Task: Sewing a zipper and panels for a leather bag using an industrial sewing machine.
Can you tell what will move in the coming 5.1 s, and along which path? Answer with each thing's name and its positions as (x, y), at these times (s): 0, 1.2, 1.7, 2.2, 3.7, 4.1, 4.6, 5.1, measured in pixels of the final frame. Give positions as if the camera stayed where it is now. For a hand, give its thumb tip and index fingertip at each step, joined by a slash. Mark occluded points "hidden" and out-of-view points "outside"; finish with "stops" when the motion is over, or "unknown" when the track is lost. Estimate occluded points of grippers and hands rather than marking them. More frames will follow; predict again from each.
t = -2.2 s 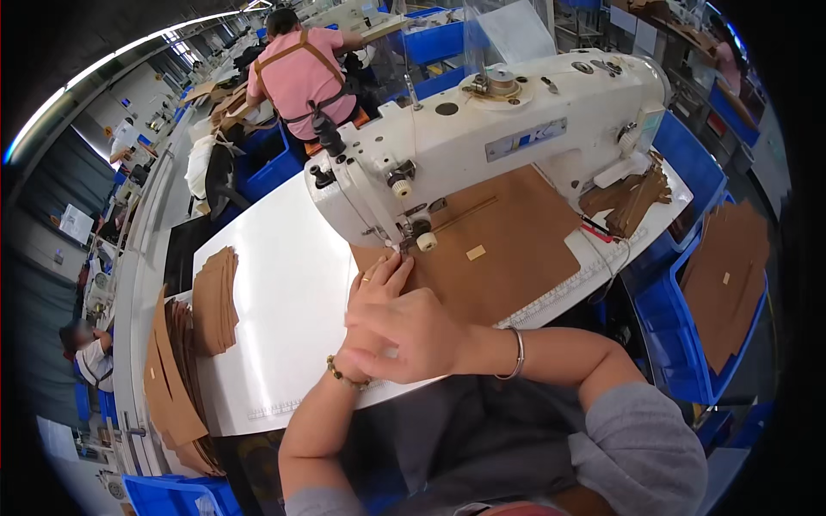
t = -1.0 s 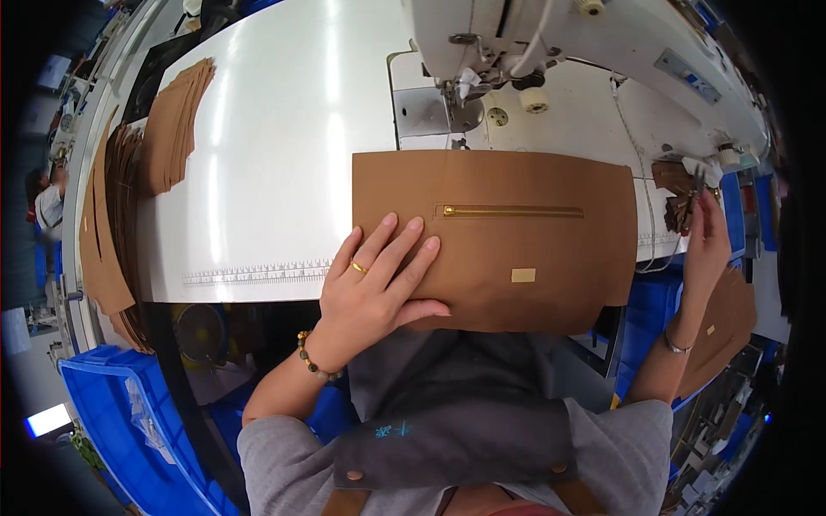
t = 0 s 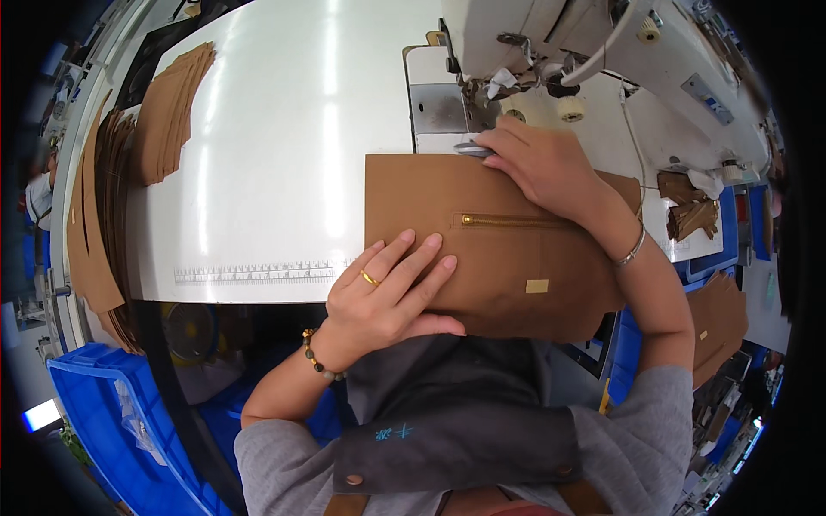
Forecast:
brown bag panel with sewn zipper: (506, 245) (678, 205) (714, 329) stops
red-handled thread snips: (478, 150) hidden (668, 203) stops
brown zipper with gold teeth: hidden hidden hidden (687, 211) (705, 218) (565, 235) (566, 243) (553, 244)
small brown rectangular pocket piece: hidden hidden hidden hidden hidden (152, 116) (172, 101) (199, 88)
left hand: (460, 322)/(448, 257) (413, 318)/(368, 226) (415, 298)/(378, 222) (416, 301)/(385, 229) (441, 287)/(418, 236) (290, 191)/(283, 166) (157, 139)/(156, 137) (174, 111)/(186, 97)
right hand: (489, 162)/(488, 144) (733, 300)/(732, 297) (721, 291)/(726, 284) (709, 214)/(707, 193) (734, 211)/(738, 204) (560, 222)/(562, 205) (556, 224)/(564, 194) (563, 213)/(570, 200)

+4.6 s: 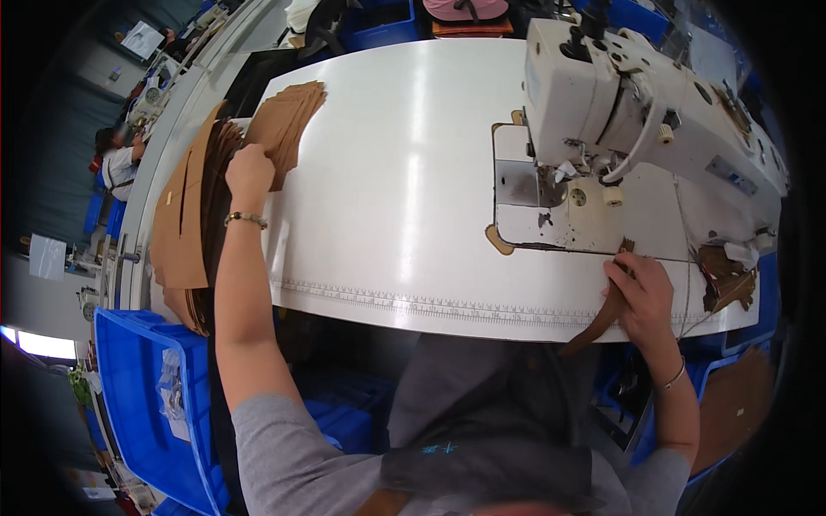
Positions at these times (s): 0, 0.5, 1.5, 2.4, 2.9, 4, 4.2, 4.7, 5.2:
brown zipper with gold teeth: (609, 310) (597, 310) (575, 308) (581, 295) (573, 291) (576, 292) (571, 289) (576, 290) (583, 284)
small brown rectangular pocket piece: (281, 126) (315, 125) (540, 290) (537, 281) (534, 279) (545, 273) (549, 272) (552, 278) (544, 276)
left hand: (261, 156)/(260, 153) (289, 138)/(300, 129) (470, 223)/(502, 207) (502, 196)/(499, 163) (515, 193)/(500, 185) (499, 211)/(496, 192) (497, 263)/(509, 257) (508, 240)/(533, 208) (509, 249)/(526, 215)
right hand: (603, 292)/(612, 265) (610, 282)/(616, 271) (564, 294)/(559, 268) (562, 265)/(565, 250) (551, 262)/(543, 232) (551, 260)/(548, 230) (546, 266)/(543, 227) (552, 260)/(544, 226) (563, 245)/(544, 219)

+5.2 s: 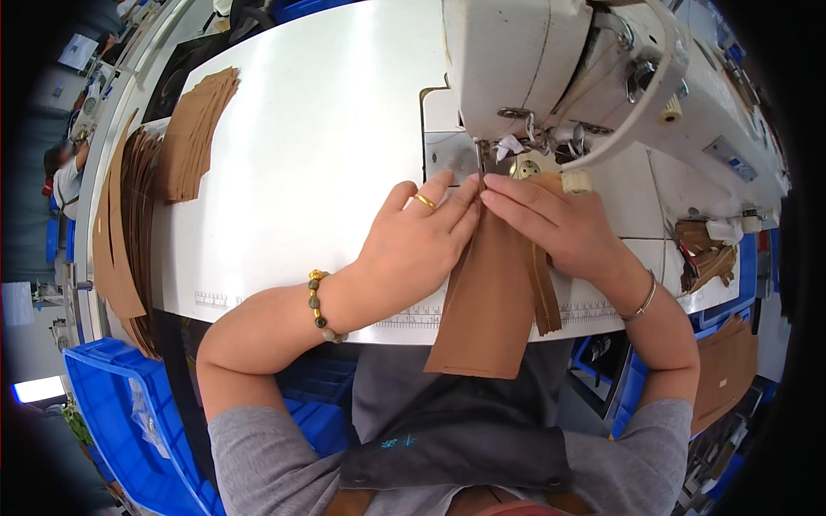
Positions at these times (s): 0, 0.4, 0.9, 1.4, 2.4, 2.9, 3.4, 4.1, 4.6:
brown zipper with gold teeth: (541, 273) (534, 276) (542, 263) (548, 257) (545, 310) (536, 279) (536, 300) (529, 348) (546, 300)
small brown rectangular pocket piece: (488, 281) (487, 286) (499, 269) (506, 259) (510, 253) (516, 248) stops
left hand: (451, 236)/(469, 195) (458, 237)/(476, 198) (483, 226)/(478, 170) (489, 220)/(480, 167) (475, 333)/(481, 305) (480, 350)/(489, 341) (471, 355)/(476, 357) (475, 275)/(483, 229) (489, 264)/(490, 196)
right hand: (515, 227)/(490, 199) (518, 222)/(505, 206) (518, 209)/(502, 186) (528, 194)/(502, 171) (520, 272)/(493, 249) (515, 340)/(503, 319) (510, 351)/(500, 333) (498, 366)/(489, 339) (530, 274)/(529, 238)

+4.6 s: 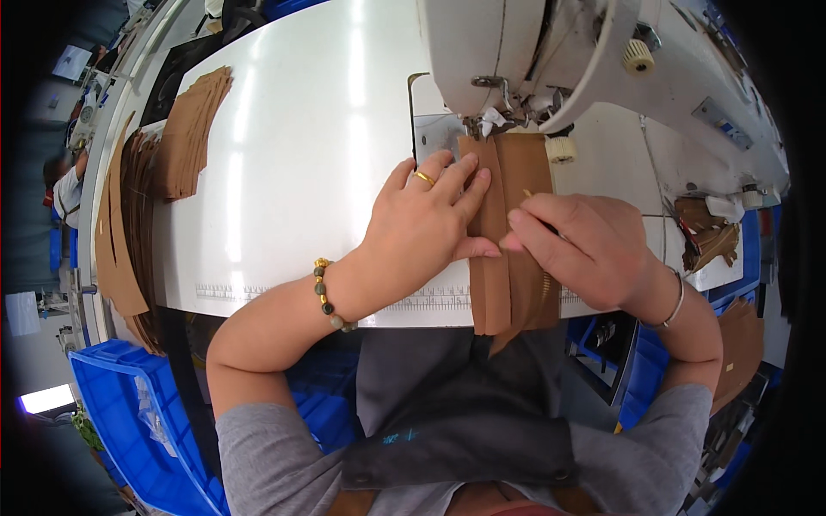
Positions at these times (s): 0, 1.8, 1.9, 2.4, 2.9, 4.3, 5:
brown zipper with gold teeth: (541, 277) (490, 244) (490, 244) (492, 240) (492, 235) (489, 226) (490, 227)
small brown rectangular pocket piece: (511, 226) (520, 253) (521, 253) (521, 253) (522, 247) (526, 223) (518, 232)
left hand: (485, 245)/(482, 176) (465, 246)/(472, 179) (466, 243)/(471, 177) (474, 239)/(477, 170) (471, 232)/(478, 165) (469, 292)/(486, 252) (468, 303)/(491, 256)
right hand: (524, 252)/(521, 214) (501, 226)/(491, 178) (500, 224)/(490, 176) (502, 222)/(495, 174) (502, 210)/(496, 168) (492, 326)/(488, 322) (502, 245)/(509, 210)

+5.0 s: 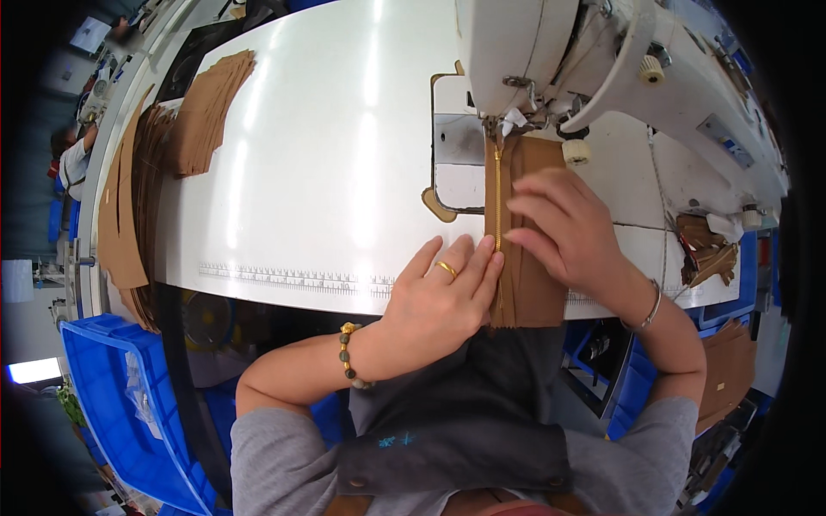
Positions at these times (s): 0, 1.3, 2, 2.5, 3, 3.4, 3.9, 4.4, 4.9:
brown zipper with gold teeth: (499, 226) (499, 227) (498, 151) hidden hidden hidden (497, 226) stops
small brown rectangular pocket piece: (527, 232) (528, 233) (539, 258) hidden hidden hidden hidden hidden hidden
brown bag panel with zipper slot: (121, 206) (115, 200) (417, 293) (467, 306) (464, 300) (463, 293) (455, 237) stops
left hand: (472, 300)/(498, 254) (133, 208)/(121, 196) (460, 400)/(500, 305) (481, 248)/(490, 184) (481, 210)/(487, 159) (479, 200)/(484, 152) (464, 135)/(463, 98) (475, 197)/(479, 148) (479, 202)/(486, 156)
right hand: (510, 244)/(519, 210) (498, 264)/(499, 180) (498, 245)/(503, 187) (503, 238)/(503, 177) (499, 252)/(502, 183) (498, 250)/(504, 183) (497, 253)/(498, 187) (498, 248)/(496, 183) (499, 259)/(500, 185)

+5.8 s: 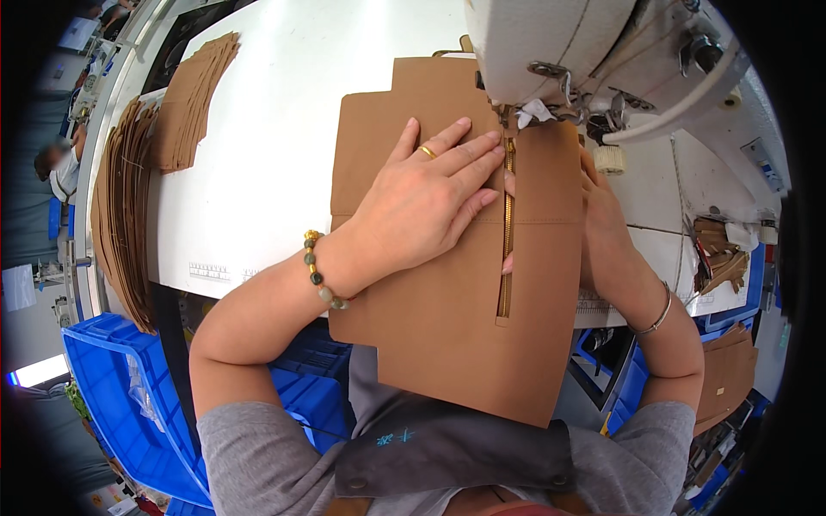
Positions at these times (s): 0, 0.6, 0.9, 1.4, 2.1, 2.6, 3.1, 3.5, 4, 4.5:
right hand: (508, 260)/(510, 177) (510, 259)/(513, 176) (516, 253)/(517, 183) (594, 165)/(598, 149) (514, 220)/(520, 152) (516, 218)/(522, 149) (517, 217)/(522, 147) (515, 214)/(522, 147) (515, 216)/(523, 149) (604, 118)/(597, 106)

